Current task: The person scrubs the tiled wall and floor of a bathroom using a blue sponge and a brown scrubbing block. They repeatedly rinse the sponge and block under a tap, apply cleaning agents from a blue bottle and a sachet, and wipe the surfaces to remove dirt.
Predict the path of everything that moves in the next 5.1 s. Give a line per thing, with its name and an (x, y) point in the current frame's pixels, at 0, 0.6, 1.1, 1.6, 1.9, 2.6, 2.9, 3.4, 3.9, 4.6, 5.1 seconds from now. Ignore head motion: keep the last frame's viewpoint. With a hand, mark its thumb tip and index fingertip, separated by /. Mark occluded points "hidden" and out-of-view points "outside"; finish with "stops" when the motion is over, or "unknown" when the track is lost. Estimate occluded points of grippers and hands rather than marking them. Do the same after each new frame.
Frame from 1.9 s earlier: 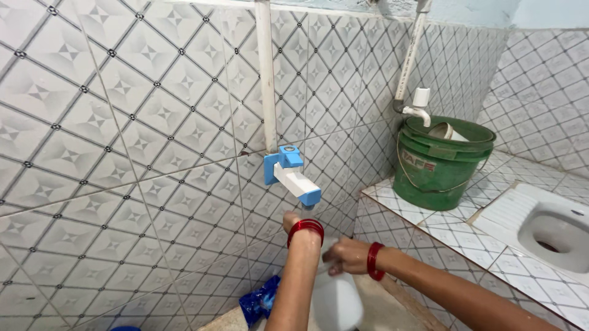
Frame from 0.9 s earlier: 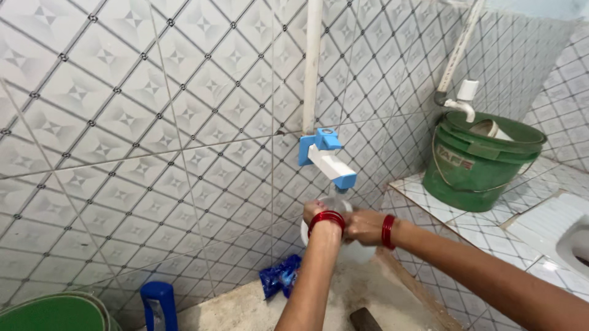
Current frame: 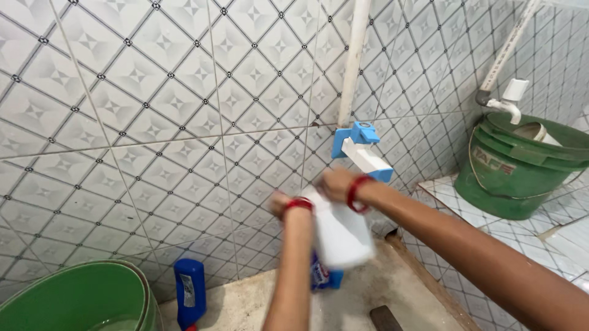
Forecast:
small white plastic pail: (339, 230) (371, 268) (368, 274) (366, 299) (341, 266) (358, 253) (351, 277) (358, 256) (350, 252) stops
blue detergent sachet: (324, 274) (324, 274) (324, 274) (324, 274) (324, 274) (324, 274) (324, 274) (324, 274) (324, 274) (296, 264) (312, 148)
left hand: (304, 193)/(309, 195) (334, 227)/(339, 231) (336, 239)/(340, 243) (323, 242)/(341, 247) (304, 216)/(308, 226) (345, 249)/(347, 253) (337, 281)/(330, 272) (346, 278)/(336, 271) (297, 301)/(286, 285) (287, 325)/(259, 284) (249, 194)/(256, 160)
right hand: (325, 190)/(328, 191) (356, 235)/(354, 233) (367, 258)/(363, 252) (350, 256)/(346, 253) (332, 224)/(329, 218) (361, 254)/(362, 251) (380, 306)/(369, 296) (392, 310)/(395, 285) (313, 316)/(319, 299) (297, 315)/(290, 291) (294, 172)/(302, 157)

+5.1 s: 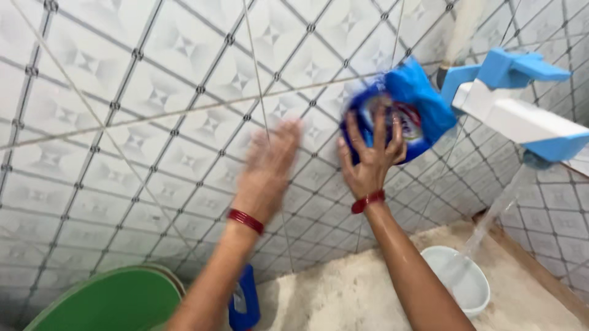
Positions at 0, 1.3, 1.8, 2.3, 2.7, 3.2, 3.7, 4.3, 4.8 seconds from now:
blue detergent sachet: (399, 114) (426, 205) (442, 174) (403, 109) (391, 134) (292, 211) (219, 248) (112, 174) outside
blue cleaner bottle with red cap: (244, 300) (244, 300) (244, 300) (244, 300) (244, 300) (244, 300) outside outside outside
left hand: (286, 180)/(296, 134) (197, 176)/(267, 126) (201, 186)/(265, 132) (200, 172)/(264, 128) (206, 172)/(263, 128) (240, 258)/(180, 227) outside/(170, 326) outside outside
right hand: (350, 146)/(362, 123) (410, 174)/(429, 177) (400, 161)/(423, 160) (331, 123)/(366, 113) (333, 133)/(358, 127) (287, 230)/(265, 215) (217, 280)/(170, 302) (99, 272)/(11, 286) outside

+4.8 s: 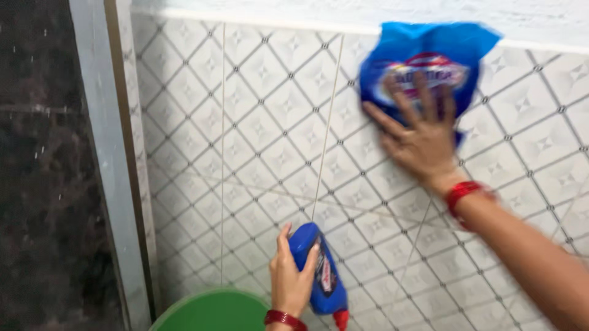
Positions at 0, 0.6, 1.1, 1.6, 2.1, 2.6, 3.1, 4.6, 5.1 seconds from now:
blue detergent sachet: (423, 75) outside (380, 17) (408, 307) (441, 238) (497, 252) (320, 307) outside outside
blue cleaner bottle with red cap: (320, 273) (389, 200) (351, 237) (342, 302) (362, 327) outside outside stops
left hand: (312, 246)/(288, 226) (360, 173)/(339, 158) (326, 212)/(303, 197) (328, 281)/(307, 265) outside/(351, 322) outside outside outside outside
right hand: (378, 146)/(360, 122) (559, 115)/outside (338, 74)/(333, 39) (414, 307)/(391, 292) (417, 256)/(412, 239) (451, 276)/(456, 267) (353, 330)/(357, 330) outside outside

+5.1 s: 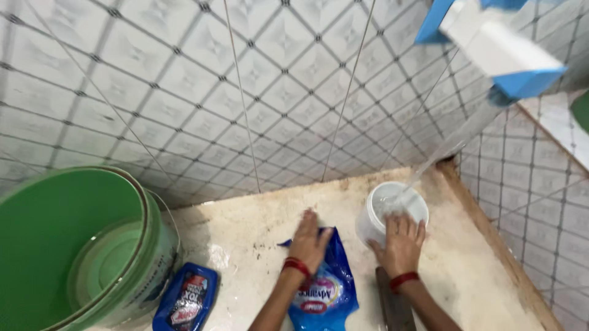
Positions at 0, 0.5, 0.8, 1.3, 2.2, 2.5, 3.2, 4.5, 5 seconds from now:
small white plastic pail: (392, 211) (351, 283) (308, 48) (385, 240) (545, 209) (531, 330) outside (371, 204) (371, 204)
brown scrubbing block: (393, 302) (393, 302) (393, 302) (393, 302) (393, 302) (393, 302) (393, 302) (446, 270) (573, 257)
left hand: (328, 230)/(311, 213) (294, 161)/(305, 163) (184, 9)/(213, 10) (285, 134)/(295, 135) (397, 148)/(406, 150) (379, 185)/(384, 192) (424, 187)/(435, 203) (423, 206)/(429, 206) (452, 271)/(442, 234)
right hand: (369, 241)/(382, 220) (352, 225)/(334, 201) (311, 35)/(299, 2) (376, 215)/(369, 186) (539, 206)/(517, 174) (506, 300)/(481, 265) (565, 315)/(556, 298) (432, 277)/(443, 253) (549, 259)/(537, 236)

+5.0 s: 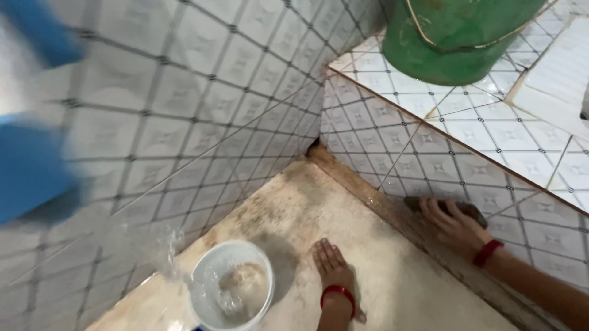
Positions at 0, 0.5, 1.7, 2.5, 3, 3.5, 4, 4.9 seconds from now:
brown scrubbing block: (446, 211) (353, 160) (534, 218) outside outside outside outside (543, 286)
left hand: (356, 284)/(334, 245) (342, 259)/(325, 245) (366, 269)/(325, 231) (451, 184)/(452, 136) (516, 219)/(525, 168) outside outside (578, 285)/outside
right hand: (427, 232)/(408, 213) (358, 185)/(332, 175) (518, 232)/(481, 210) outside outside outside outside (473, 250)/(499, 248)

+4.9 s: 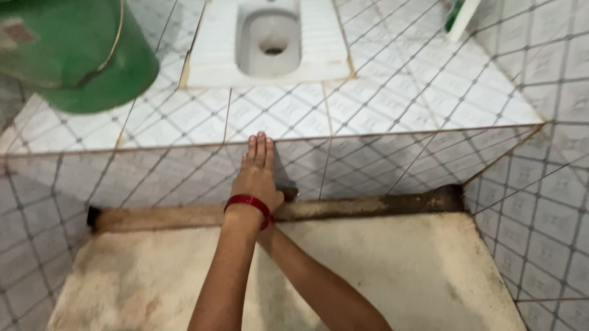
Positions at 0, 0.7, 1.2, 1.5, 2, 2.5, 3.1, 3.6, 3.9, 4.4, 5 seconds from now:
brown scrubbing block: (286, 194) (293, 249) (298, 260) (225, 264) (111, 297) outside outside outside outside outside outside
left hand: (273, 188)/(265, 140) outside/(183, 297) outside/(129, 318) outside/(134, 318) outside outside outside outside outside outside outside
right hand: (245, 205)/(261, 187) (291, 261)/(293, 238) (297, 267)/(293, 244) (218, 267)/(240, 266) (126, 310)/(87, 294) outside outside outside outside outside outside

